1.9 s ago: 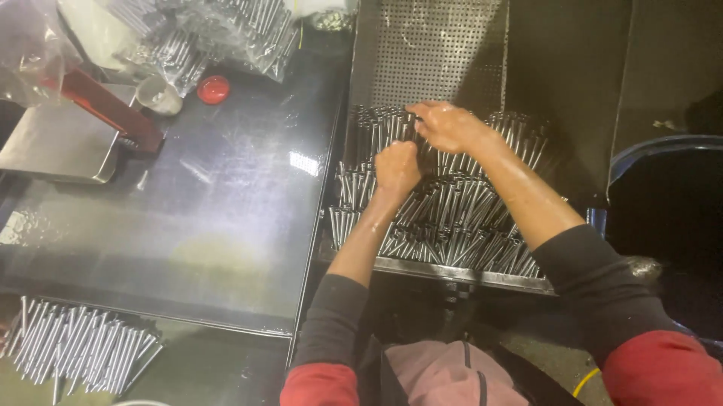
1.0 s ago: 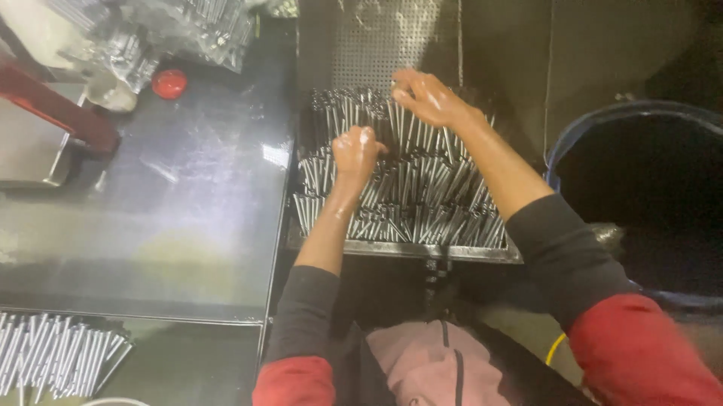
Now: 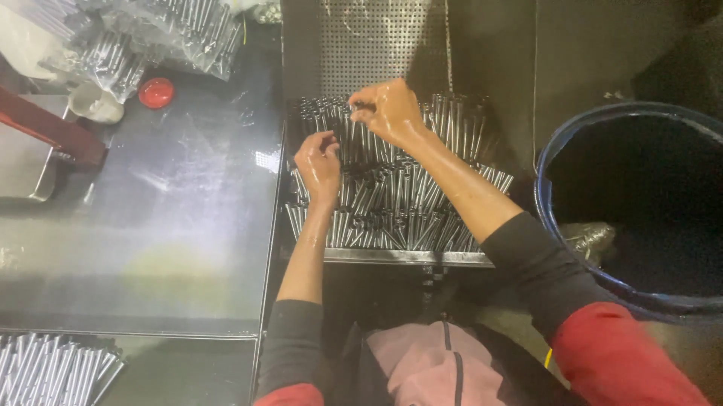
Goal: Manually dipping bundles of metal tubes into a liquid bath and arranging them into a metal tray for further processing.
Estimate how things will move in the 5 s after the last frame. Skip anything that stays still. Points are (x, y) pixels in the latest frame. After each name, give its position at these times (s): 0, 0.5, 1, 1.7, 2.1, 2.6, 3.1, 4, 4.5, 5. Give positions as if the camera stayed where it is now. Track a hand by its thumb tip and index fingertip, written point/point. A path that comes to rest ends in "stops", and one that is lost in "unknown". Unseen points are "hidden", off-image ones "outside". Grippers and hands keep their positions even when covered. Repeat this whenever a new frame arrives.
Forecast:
left hand: (332, 146)/(333, 134) (346, 140)/(351, 142) (365, 146)/(363, 139) (495, 214)/(495, 206) (493, 204)/(485, 202) (480, 203)/(478, 206) (469, 204)/(469, 207) (479, 185)/(462, 183) (480, 183)/(468, 177) (486, 177)/(478, 167)
right hand: (357, 112)/(351, 104) (348, 125)/(341, 98) (403, 186)/(399, 164) (512, 138)/(488, 141) (484, 145)/(482, 146) (487, 147)/(473, 149) (486, 151)/(485, 165) (488, 155)/(478, 154) (496, 157)/(482, 149) (505, 156)/(490, 158)

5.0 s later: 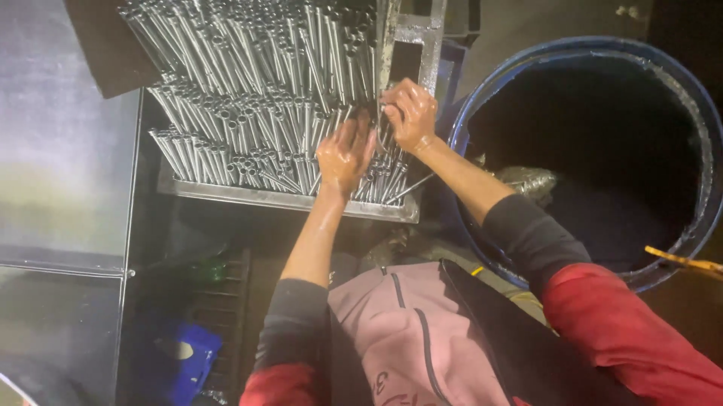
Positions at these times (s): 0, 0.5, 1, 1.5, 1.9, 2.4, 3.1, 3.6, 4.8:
small handful of metal tubes: hidden hidden hidden (349, 144) (343, 153) (341, 176) (263, 190) (348, 132) hidden
left hand: (374, 127)/(366, 114) (412, 188)/(413, 187) (385, 177)/(380, 169) (352, 142)/(352, 140) (334, 153)/(345, 139) (351, 177)/(355, 167) (276, 189)/(263, 172) (365, 140)/(357, 126) (352, 175)/(350, 178)
right hand: (388, 107)/(383, 102) (382, 104)/(378, 97) (388, 101)/(377, 99) (385, 95)/(378, 100) (389, 99)/(383, 100) (392, 102)/(385, 103) (383, 101)/(378, 105) (386, 105)/(383, 108) (460, 74)/(442, 68)

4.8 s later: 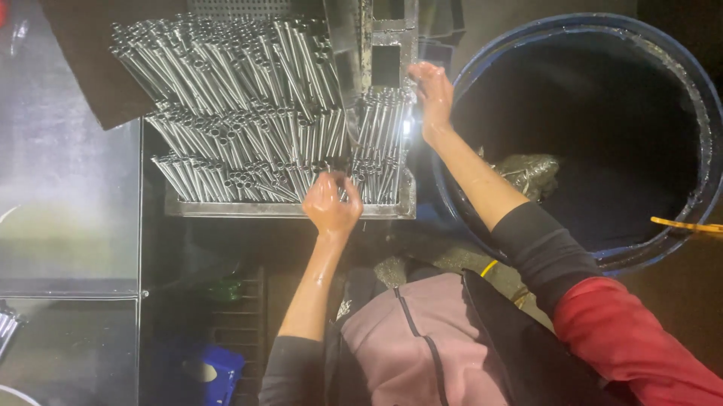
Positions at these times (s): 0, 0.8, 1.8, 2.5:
left hand: (342, 176)/(340, 179) (303, 315)/(298, 315) (336, 353)/(335, 352) (253, 375)/(236, 370)
right hand: (437, 66)/(420, 64) (364, 261)/(362, 257) (366, 220)/(365, 216) (287, 336)/(292, 346)

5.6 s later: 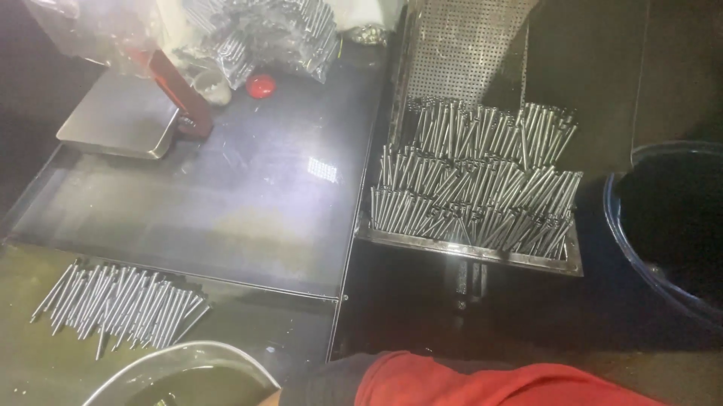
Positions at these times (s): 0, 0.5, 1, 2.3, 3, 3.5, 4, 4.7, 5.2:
bundle of shiny metal tubes: hidden hidden outside outside outside outside outside outside (278, 241)

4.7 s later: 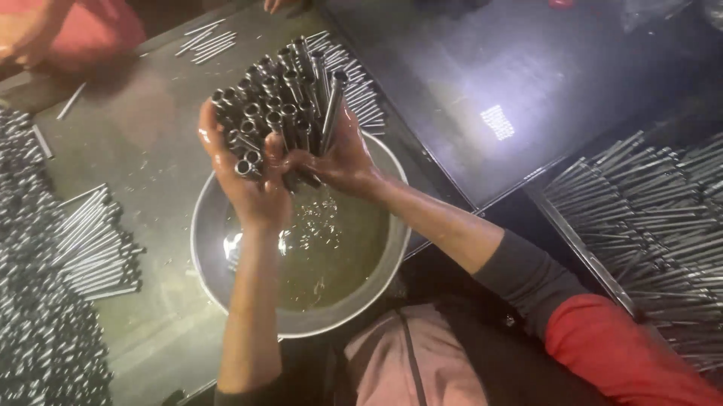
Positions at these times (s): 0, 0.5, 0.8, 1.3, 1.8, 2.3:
bundle of shiny metal tubes: (275, 111) (509, 125) (497, 135) (503, 129) (500, 127) (505, 150)
left hand: (285, 141)/(224, 103) (503, 132)/(478, 100) (506, 150)/(478, 115) (512, 147)/(490, 111) (507, 144)/(486, 110) (513, 160)/(495, 125)
right hand: (293, 162)/(328, 95) (483, 137)/(511, 109) (495, 156)/(510, 124) (498, 148)/(504, 121) (493, 145)/(504, 115) (502, 173)/(504, 141)

